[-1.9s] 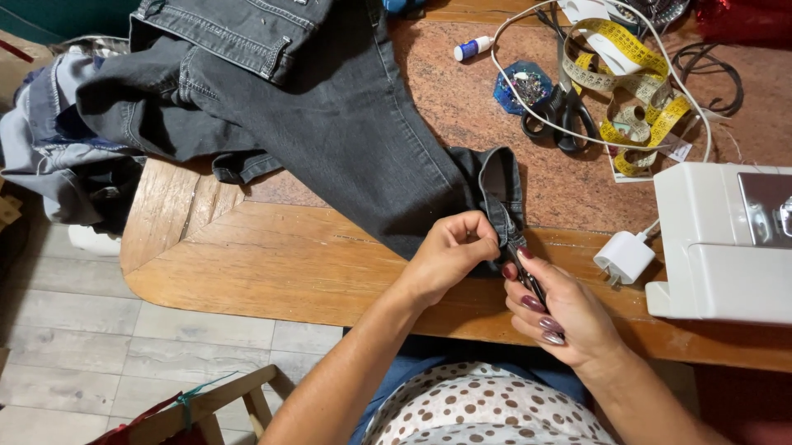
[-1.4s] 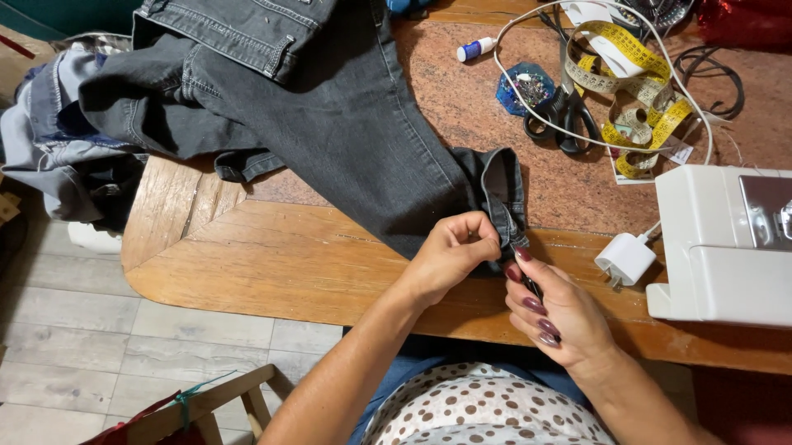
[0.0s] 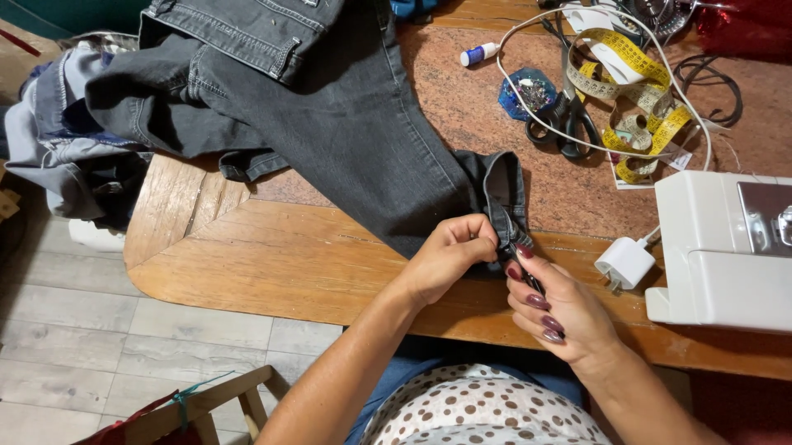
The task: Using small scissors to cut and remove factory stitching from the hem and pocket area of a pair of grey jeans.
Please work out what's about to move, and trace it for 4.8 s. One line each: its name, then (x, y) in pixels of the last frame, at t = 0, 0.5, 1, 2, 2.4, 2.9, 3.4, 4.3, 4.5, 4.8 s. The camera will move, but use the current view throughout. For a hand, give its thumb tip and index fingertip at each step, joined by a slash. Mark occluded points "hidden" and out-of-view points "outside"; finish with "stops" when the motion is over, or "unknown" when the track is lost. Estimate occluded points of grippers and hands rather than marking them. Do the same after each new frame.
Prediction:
small black thread snips: (531, 279) (531, 278) (528, 282) (529, 283) (530, 282) (529, 278) (534, 278) (533, 272) (532, 272) (571, 238)
left hand: (498, 250)/(496, 250) (492, 252)/(485, 253) (488, 251)/(486, 247) (486, 252)/(483, 249) (483, 255)/(481, 248) (488, 250)/(485, 248) (484, 256)/(480, 249) (489, 253)/(483, 249) stops
right hand: (517, 250)/(511, 277) (526, 252)/(511, 279) (522, 257)/(506, 280) (522, 258)/(511, 282) (522, 253)/(506, 279) (520, 252)/(510, 277) (525, 249)/(511, 278) (525, 242)/(513, 270) (523, 243)/(515, 269) (565, 230)/(551, 234)

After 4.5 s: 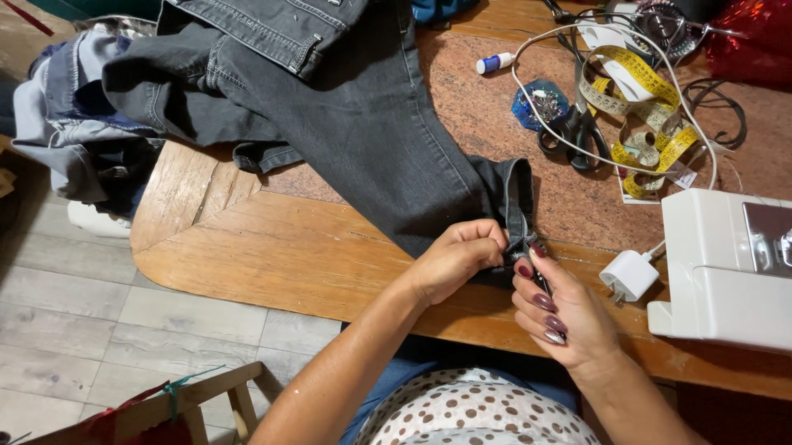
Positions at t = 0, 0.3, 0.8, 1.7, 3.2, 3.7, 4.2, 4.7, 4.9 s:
small black thread snips: (540, 279) (580, 248) (530, 264) (550, 253) (546, 300) (550, 301) (547, 303) (542, 303) (559, 298)
left hand: (498, 257)/(493, 256) (496, 254)/(501, 249) (490, 268)/(484, 242) (502, 255)/(500, 264) (516, 273)/(502, 280) stops
right hand: (532, 251)/(523, 276) (575, 240)/(560, 243) (501, 266)/(504, 251) (523, 256)/(527, 247) (537, 276)/(528, 299) (540, 278)/(535, 302) (536, 279)/(533, 308) (531, 280)/(533, 309) (551, 292)/(546, 300)

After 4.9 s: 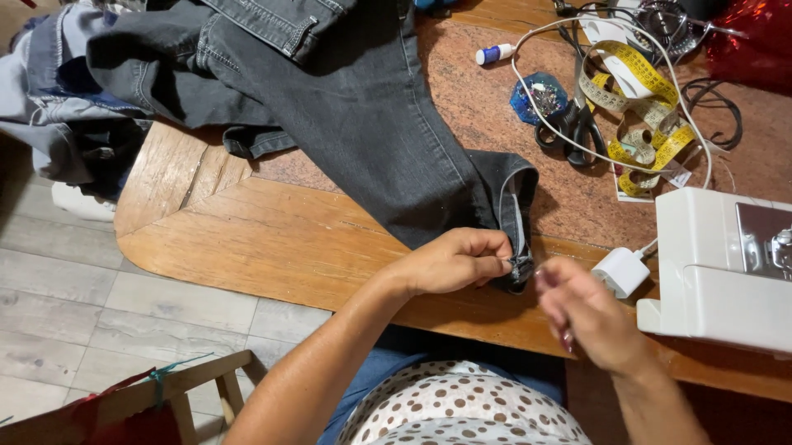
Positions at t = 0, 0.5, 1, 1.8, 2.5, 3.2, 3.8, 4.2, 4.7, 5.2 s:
small black thread snips: (553, 294) (551, 271) (558, 271) (547, 290) (543, 289) (542, 287) (544, 288) (547, 288) (553, 268) (558, 271)
left hand: (510, 267)/(495, 271) (508, 261)/(496, 273) (516, 259)/(500, 260) (528, 271)/(510, 281) (527, 273)/(508, 283) (526, 270)/(508, 280) (525, 269)/(505, 278) (523, 267)/(504, 277) (522, 258)/(508, 266) (511, 254)/(504, 267)
right hand: (546, 288)/(540, 296) (521, 256)/(519, 255) (528, 260)/(527, 254) (542, 291)/(541, 304) (540, 284)/(543, 311) (539, 281)/(544, 306) (541, 279)/(536, 303) (546, 280)/(539, 303) (531, 265)/(533, 264) (534, 262)/(530, 267)

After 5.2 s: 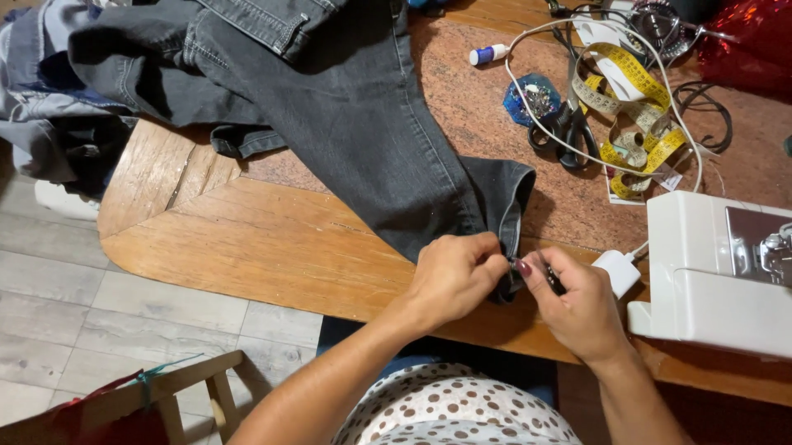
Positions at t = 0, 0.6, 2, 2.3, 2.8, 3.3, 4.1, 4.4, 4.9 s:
small black thread snips: (549, 274) (552, 279) (543, 308) (542, 308) (573, 296) (541, 278) (559, 295) (543, 314) (543, 305)
left hand: (502, 257)/(496, 270) (508, 265)/(502, 258) (516, 274)/(505, 286) (515, 275)/(504, 286) (511, 274)/(500, 283) (507, 271)/(497, 261) (501, 271)/(494, 278) stops
right hand: (526, 265)/(522, 270) (527, 266)/(522, 263) (541, 283)/(524, 313) (539, 283)/(528, 313) (571, 277)/(553, 292) (524, 276)/(523, 276) (556, 275)/(542, 279) (537, 287)/(517, 313) (538, 280)/(522, 311)

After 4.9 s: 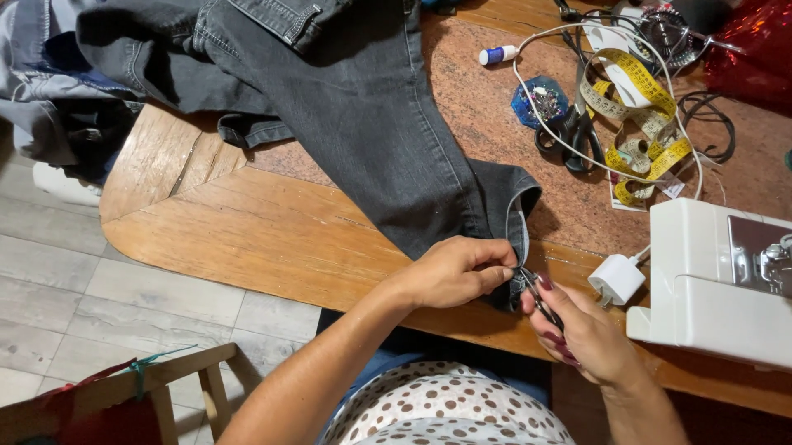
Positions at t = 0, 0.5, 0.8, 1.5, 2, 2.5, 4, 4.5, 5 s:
small black thread snips: (544, 305) (540, 306) (539, 306) (550, 278) (554, 283) (563, 281) (538, 288) (536, 285) (537, 281)
left hand: (509, 273)/(503, 281) (508, 274)/(502, 281) (507, 275)/(502, 281) (507, 270)/(495, 275) (504, 252)/(491, 270) (510, 261)/(503, 260) (521, 266)/(515, 274) (520, 266)/(509, 275) (520, 266)/(507, 275)
right hand: (541, 281)/(524, 311) (538, 278)/(523, 309) (533, 277)/(524, 311) (522, 273)/(519, 274) (531, 269)/(531, 279) (542, 272)/(539, 267) (531, 288)/(532, 300) (528, 280)/(532, 298) (528, 276)/(531, 295)

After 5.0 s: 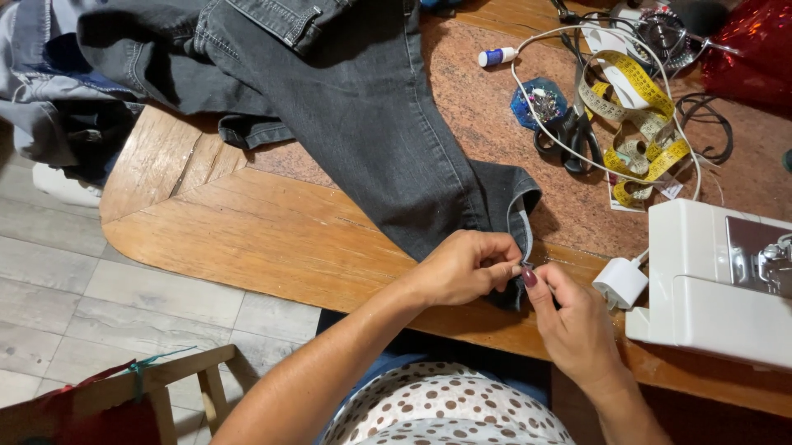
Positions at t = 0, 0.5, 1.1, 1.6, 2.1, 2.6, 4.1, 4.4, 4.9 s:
small black thread snips: (537, 283) (555, 277) (547, 281) (560, 278) (544, 301) (545, 301) (536, 282) (536, 279) (600, 266)
left hand: (520, 267)/(508, 277) (512, 267)/(502, 273) (505, 264)/(493, 258) (520, 264)/(510, 275) (518, 268)/(510, 278) (519, 267)/(511, 277) (521, 271)/(503, 279) (523, 270)/(503, 280) (494, 252)/(485, 265)
right hand: (529, 278)/(532, 297) (530, 270)/(536, 282) (530, 275)/(528, 278) (535, 269)/(530, 275) (546, 279)/(522, 313) (546, 276)/(524, 310) (529, 280)/(536, 293) (530, 277)/(534, 295) (622, 305)/(621, 266)

